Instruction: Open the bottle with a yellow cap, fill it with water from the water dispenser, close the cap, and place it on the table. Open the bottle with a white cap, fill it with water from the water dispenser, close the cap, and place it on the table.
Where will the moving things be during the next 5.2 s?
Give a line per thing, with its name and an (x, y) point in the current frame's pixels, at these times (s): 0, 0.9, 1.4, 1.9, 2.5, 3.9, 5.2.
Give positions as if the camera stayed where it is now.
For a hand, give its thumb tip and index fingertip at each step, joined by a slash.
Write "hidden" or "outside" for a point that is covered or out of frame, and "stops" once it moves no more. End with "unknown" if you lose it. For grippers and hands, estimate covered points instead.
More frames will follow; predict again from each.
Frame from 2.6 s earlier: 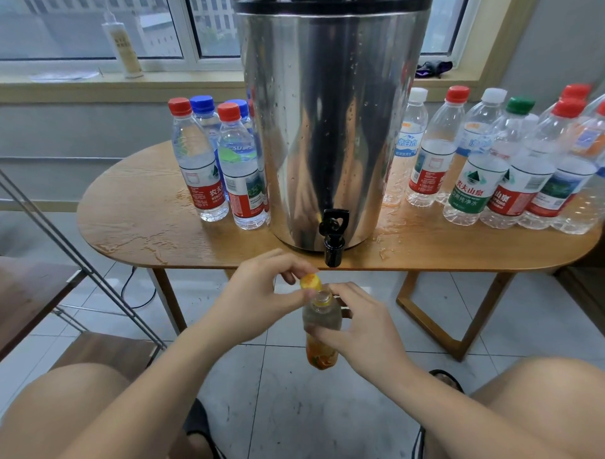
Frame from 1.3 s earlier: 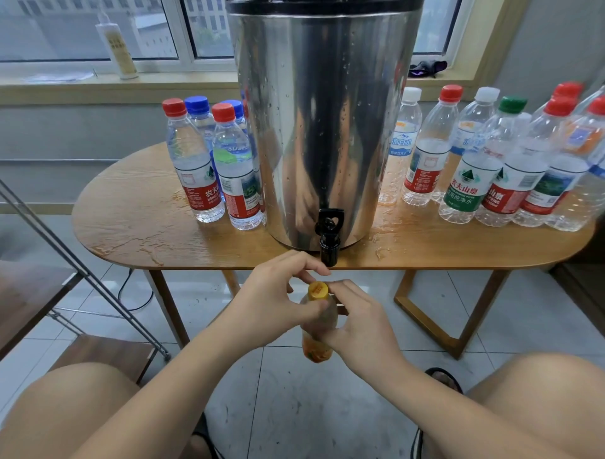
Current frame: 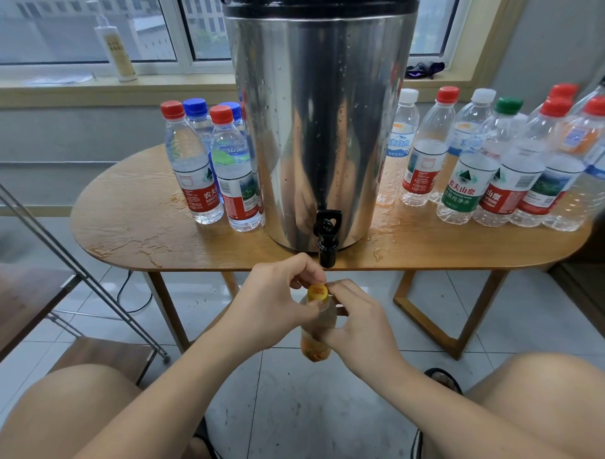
orange-label juice bottle: (317, 331) (317, 329) (320, 330) (322, 328) (317, 326) (236, 206) (229, 189)
yellow bottle cap: (318, 292) (319, 291) (320, 293) (320, 296) (328, 288) (223, 149) (217, 135)
clear bottle with blue-white label: (397, 150) (397, 150) (397, 150) (397, 150) (397, 150) (397, 150) (361, 288)
white bottle cap: (408, 96) (408, 96) (408, 96) (408, 96) (408, 96) (409, 93) (373, 218)
left hand: (319, 303)/(323, 284) (329, 302)/(322, 279) (330, 303)/(326, 277) (328, 305)/(328, 273) (318, 335)/(313, 288) (247, 205)/(223, 175) (243, 226)/(214, 208)
right hand: (307, 320)/(311, 295) (309, 319)/(310, 295) (314, 320)/(312, 297) (317, 324)/(314, 298) (314, 314)/(319, 286) (409, 96)/(409, 71) (364, 230)/(366, 218)

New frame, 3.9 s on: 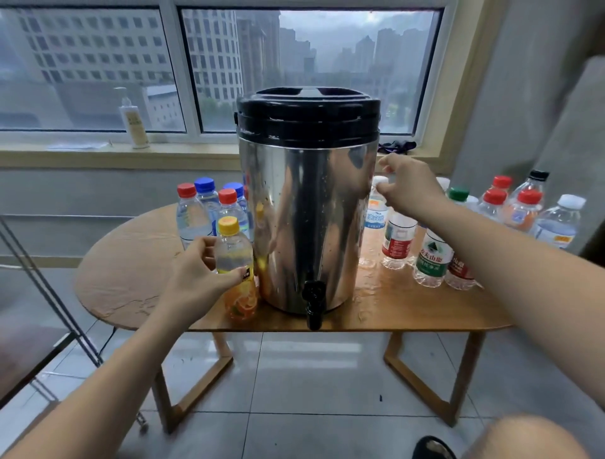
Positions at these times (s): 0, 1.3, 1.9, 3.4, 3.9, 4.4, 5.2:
orange-label juice bottle: (236, 274) (233, 260) stops
yellow bottle cap: (228, 225) (224, 213) stops
clear bottle with blue-white label: (374, 223) (343, 351) (300, 394) (313, 414) (316, 401) (318, 386) (320, 378)
white bottle cap: (380, 182) (351, 290) (319, 347) (276, 370) (277, 366) (260, 326) hidden
left hand: (245, 271)/(225, 244) (240, 289)/(215, 272) (312, 402)/(301, 358) (276, 378)/(283, 362) (284, 381)/(288, 352) (273, 335)/(261, 322) (303, 309)/(300, 296)
right hand: (380, 185)/(380, 165) (345, 299)/(346, 289) (309, 355)/(329, 339) (297, 428)/(298, 380) (300, 420)/(302, 365) (301, 402)/(310, 357) (309, 386)/(323, 353)

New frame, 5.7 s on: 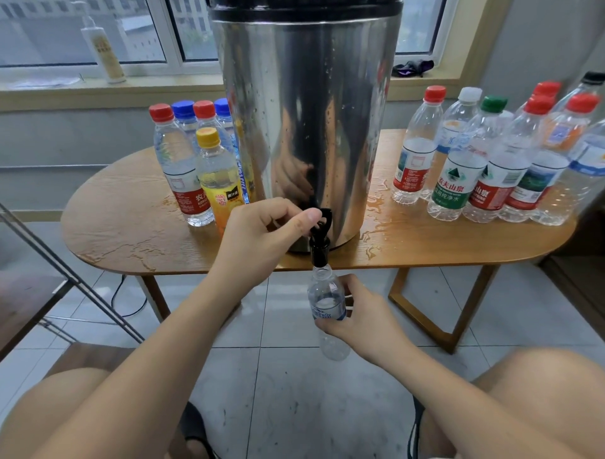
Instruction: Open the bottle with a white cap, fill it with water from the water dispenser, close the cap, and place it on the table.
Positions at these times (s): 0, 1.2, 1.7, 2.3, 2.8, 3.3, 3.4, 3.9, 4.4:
left hand: (312, 211)/(311, 229) (308, 199)/(309, 228) stops

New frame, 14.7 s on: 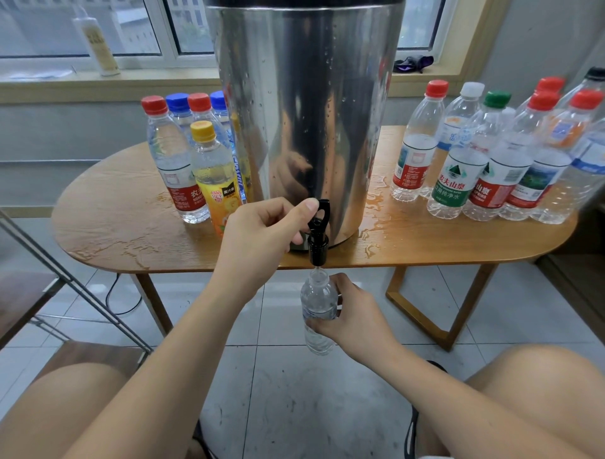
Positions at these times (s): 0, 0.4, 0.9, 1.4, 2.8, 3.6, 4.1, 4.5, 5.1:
clear bottle with blue-white label: (320, 310) (319, 311) (318, 312) (319, 311) (308, 322) (302, 337) (303, 337) (307, 337) (309, 333)
white bottle cap: hidden hidden hidden hidden (258, 259) (296, 298) (298, 297) (301, 298) (306, 292)
left hand: (310, 198)/(303, 233) (309, 199)/(303, 234) (309, 199)/(301, 234) (308, 198)/(302, 232) (259, 265)/(266, 255) (314, 314)/(289, 295) (314, 309)/(311, 282) (302, 299)/(318, 286) (314, 295)/(320, 282)
right hand: (306, 320)/(322, 288) (305, 320)/(322, 286) (306, 320)/(322, 287) (305, 320)/(322, 286) (296, 334)/(314, 303) (290, 346)/(311, 318) (291, 344)/(310, 315) (294, 343)/(306, 303) (295, 339)/(311, 303)

